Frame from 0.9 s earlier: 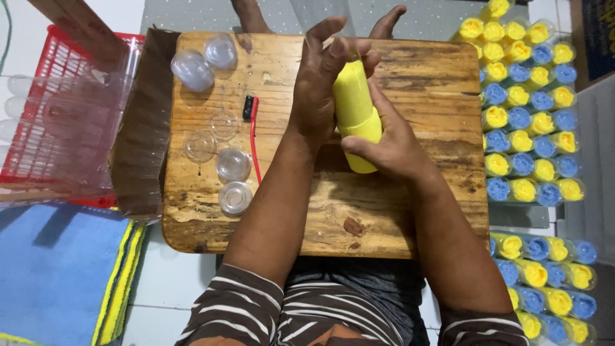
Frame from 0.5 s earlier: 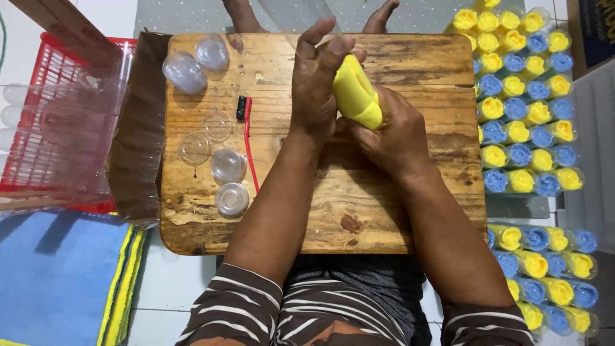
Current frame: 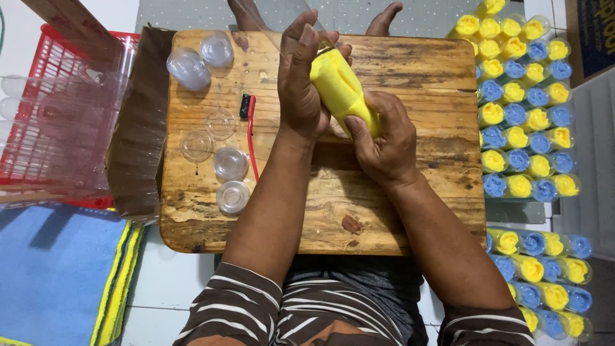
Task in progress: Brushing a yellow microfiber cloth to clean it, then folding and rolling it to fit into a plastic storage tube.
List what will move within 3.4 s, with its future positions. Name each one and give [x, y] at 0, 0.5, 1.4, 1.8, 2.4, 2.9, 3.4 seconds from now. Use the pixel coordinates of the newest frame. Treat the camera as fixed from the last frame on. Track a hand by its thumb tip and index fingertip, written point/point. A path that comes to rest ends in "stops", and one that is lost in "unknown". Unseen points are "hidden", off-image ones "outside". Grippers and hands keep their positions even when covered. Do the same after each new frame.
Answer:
rolled yellow microfiber cloth: [346, 94] [350, 91] [353, 105] [352, 102] [363, 90] [348, 84] [341, 82]
clear plastic tube: [286, 23] [290, 24] [310, 24] [308, 22] [348, 18] [310, 16] [292, 18]
left hand: [307, 40]/[312, 16] [318, 41]/[319, 20] [337, 51]/[335, 28] [334, 48]/[337, 29] [352, 55]/[366, 52] [331, 52]/[338, 48] [324, 44]/[336, 38]
right hand: [350, 117]/[363, 93] [353, 111]/[372, 96] [350, 131]/[377, 65] [342, 133]/[366, 69] [372, 104]/[384, 58] [367, 105]/[365, 91] [350, 116]/[361, 89]

